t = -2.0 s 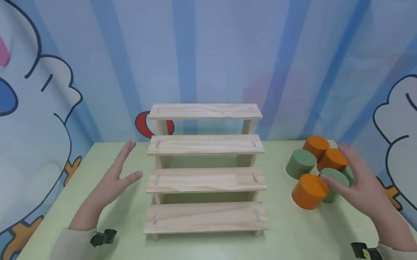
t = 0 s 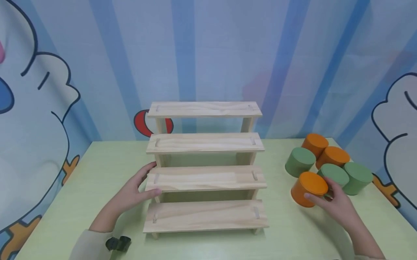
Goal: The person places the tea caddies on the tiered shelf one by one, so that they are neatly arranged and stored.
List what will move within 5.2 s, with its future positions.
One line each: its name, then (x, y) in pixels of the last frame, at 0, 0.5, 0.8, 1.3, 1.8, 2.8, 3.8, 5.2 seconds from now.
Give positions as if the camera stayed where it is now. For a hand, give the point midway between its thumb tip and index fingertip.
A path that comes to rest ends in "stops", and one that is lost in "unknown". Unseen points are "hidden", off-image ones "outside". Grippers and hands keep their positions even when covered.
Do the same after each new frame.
orange tea caddy: (309, 189) (309, 189) (309, 189) (306, 188) (305, 172) (262, 136) (202, 122) (190, 130)
right hand: (307, 179) (302, 182) (301, 182) (299, 180) (299, 166) (258, 131) (198, 118) (186, 126)

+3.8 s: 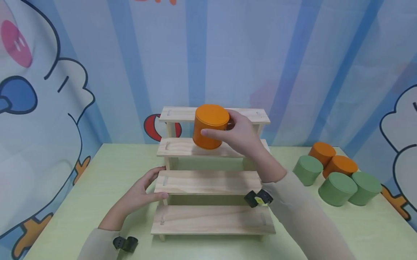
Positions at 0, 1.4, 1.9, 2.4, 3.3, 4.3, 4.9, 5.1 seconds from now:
orange tea caddy: (210, 126) (198, 134) stops
right hand: (208, 122) (195, 130) (195, 131) (197, 131) (239, 132) (317, 151) (342, 163) (346, 167)

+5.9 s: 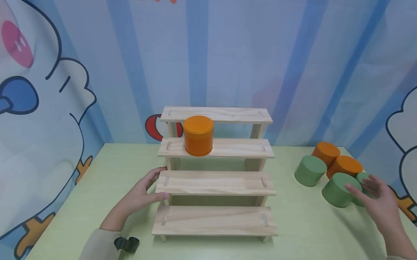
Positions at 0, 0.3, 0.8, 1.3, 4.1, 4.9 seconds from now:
green tea caddy: (341, 190) (341, 190) (341, 190) (340, 190) hidden (325, 157)
right hand: (349, 175) (347, 176) (343, 176) (338, 175) unknown

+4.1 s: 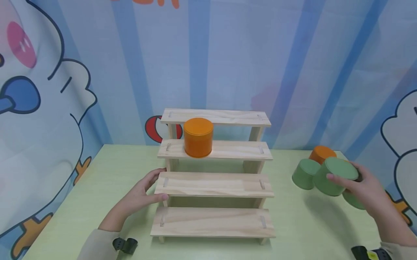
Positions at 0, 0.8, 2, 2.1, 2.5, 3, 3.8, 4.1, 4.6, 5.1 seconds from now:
green tea caddy: hidden (321, 158) (268, 141) (264, 141) (252, 140) (244, 140) (240, 140) stops

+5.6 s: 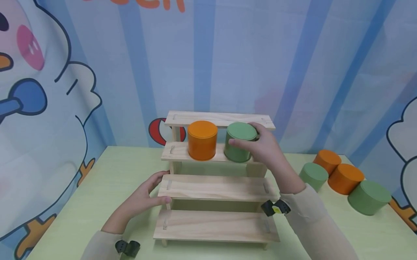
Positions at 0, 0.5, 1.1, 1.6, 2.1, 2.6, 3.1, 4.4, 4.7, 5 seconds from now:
right hand: (234, 132) (236, 130) (248, 130) (267, 134) (286, 137) (301, 140) (309, 145) (309, 153) (309, 155) unknown

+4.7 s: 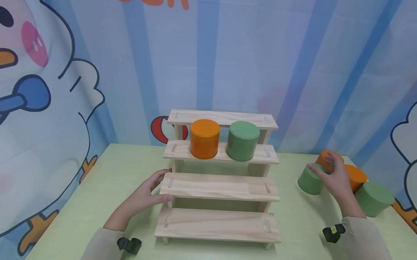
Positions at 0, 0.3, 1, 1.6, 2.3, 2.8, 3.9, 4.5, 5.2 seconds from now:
green tea caddy: (313, 178) (313, 178) (313, 178) (313, 178) (313, 178) (314, 178) (315, 172) (313, 167) (312, 171)

